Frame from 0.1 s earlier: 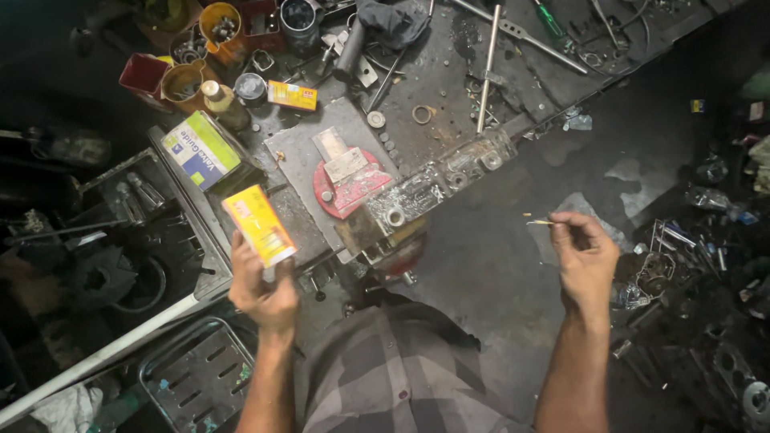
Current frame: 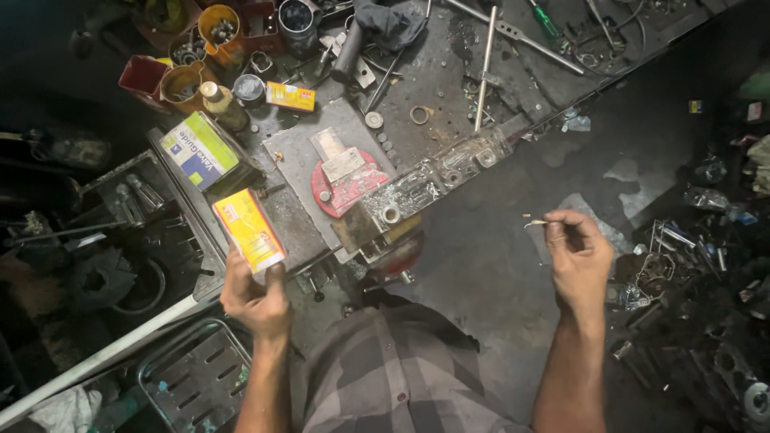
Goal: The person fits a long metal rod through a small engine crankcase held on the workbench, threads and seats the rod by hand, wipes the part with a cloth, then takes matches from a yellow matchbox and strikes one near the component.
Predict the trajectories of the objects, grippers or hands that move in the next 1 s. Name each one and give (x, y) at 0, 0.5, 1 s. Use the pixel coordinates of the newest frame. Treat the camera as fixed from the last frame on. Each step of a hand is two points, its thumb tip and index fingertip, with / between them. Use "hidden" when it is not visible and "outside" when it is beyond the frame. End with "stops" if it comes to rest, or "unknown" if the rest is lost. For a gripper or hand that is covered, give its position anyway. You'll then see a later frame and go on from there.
large yellow matchbox: (249, 230) (385, 307) (407, 303)
wooden matchstick: (537, 223) (480, 290) (434, 285)
left hand: (278, 258)/(269, 254) (376, 353)/(383, 337) (394, 352)/(401, 341)
right hand: (547, 223)/(549, 219) (493, 280)/(488, 280) (447, 280)/(445, 277)

